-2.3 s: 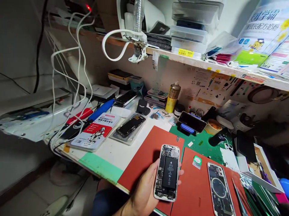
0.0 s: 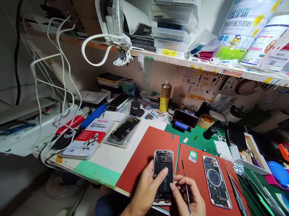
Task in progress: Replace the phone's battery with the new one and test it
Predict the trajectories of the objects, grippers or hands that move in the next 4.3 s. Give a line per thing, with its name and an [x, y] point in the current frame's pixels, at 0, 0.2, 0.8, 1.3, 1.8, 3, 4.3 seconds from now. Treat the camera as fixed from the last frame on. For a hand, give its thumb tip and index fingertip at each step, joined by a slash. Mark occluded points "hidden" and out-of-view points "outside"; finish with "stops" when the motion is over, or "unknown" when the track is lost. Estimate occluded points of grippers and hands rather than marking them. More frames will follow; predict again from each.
opened white phone with exposed battery: [163, 177] [163, 178] [163, 177] [160, 182] [162, 183] stops
thin metal pry tool: [186, 189] [187, 188] [190, 188] [206, 175] [206, 185] [192, 190] [204, 178]
left hand: [168, 168]/[167, 163] [167, 168]/[167, 163] [155, 158]/[166, 157] [153, 156]/[161, 151] [154, 158]/[160, 153] [153, 161]/[161, 154] [155, 159]/[161, 154]
right hand: [173, 184]/[178, 186] [173, 184]/[178, 186] [184, 182]/[182, 176] [188, 167]/[184, 172] [185, 172]/[179, 173] [182, 177]/[176, 176] [188, 167]/[180, 175]

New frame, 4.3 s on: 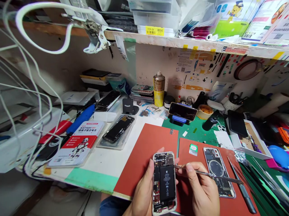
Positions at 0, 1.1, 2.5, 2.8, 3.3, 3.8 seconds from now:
thin metal pry tool: [207, 174] [206, 171] [193, 164] [202, 167] [188, 165] [189, 165]
right hand: [188, 165]/[181, 173] [188, 165]/[181, 172] [189, 160]/[185, 166] [190, 162]/[185, 168] [190, 160]/[185, 165] [190, 159]/[185, 165]

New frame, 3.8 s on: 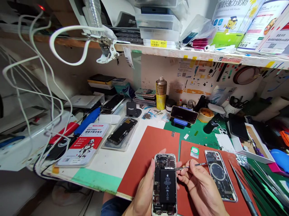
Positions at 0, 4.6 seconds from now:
opened white phone with exposed battery: [165, 185] [164, 172]
black smartphone: [238, 127] [266, 185]
left hand: [156, 159]/[162, 151] [162, 160]/[167, 152]
right hand: [191, 161]/[186, 166] [267, 199]/[248, 165]

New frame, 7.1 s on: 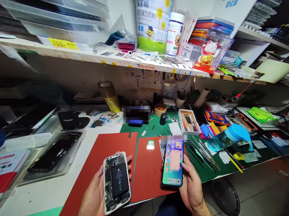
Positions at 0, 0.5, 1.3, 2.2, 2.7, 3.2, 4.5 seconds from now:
black smartphone: [173, 162] [169, 165] [171, 164] [173, 165] [175, 175] [168, 176] [160, 172]
right hand: [183, 161]/[179, 151] [176, 160]/[173, 151] [177, 190]/[174, 146] [180, 170]/[178, 147] [176, 156]/[170, 150] [176, 160]/[169, 157] [162, 169]/[160, 155]

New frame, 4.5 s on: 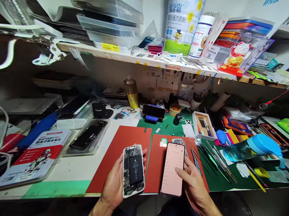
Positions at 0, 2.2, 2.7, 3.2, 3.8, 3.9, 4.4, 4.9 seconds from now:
opened white phone with exposed battery: [133, 170] hidden hidden [129, 176] [144, 170] [144, 171] [144, 168] [145, 168]
black smartphone: [173, 169] [36, 160] [36, 158] [30, 161] stops
right hand: [177, 166]/[174, 153] [36, 141]/[38, 144] [36, 139]/[47, 139] [111, 156]/[119, 164] [157, 170]/[150, 160] [156, 168]/[149, 159] [155, 165]/[147, 156] [154, 163]/[146, 157]

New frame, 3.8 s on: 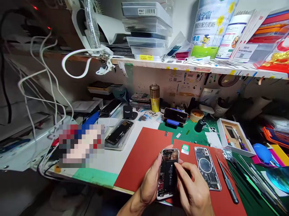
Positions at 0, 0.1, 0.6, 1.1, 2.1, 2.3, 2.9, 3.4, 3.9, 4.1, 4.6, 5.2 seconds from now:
right hand: [182, 176]/[174, 164] [181, 174]/[174, 162] [178, 171]/[171, 159] [178, 168]/[170, 159] [179, 169]/[169, 160] [179, 168]/[168, 162] [178, 168]/[170, 162] [177, 167]/[169, 162] [177, 166]/[169, 163] [177, 165]/[170, 165] [176, 164]/[170, 165] [177, 164]/[171, 167]

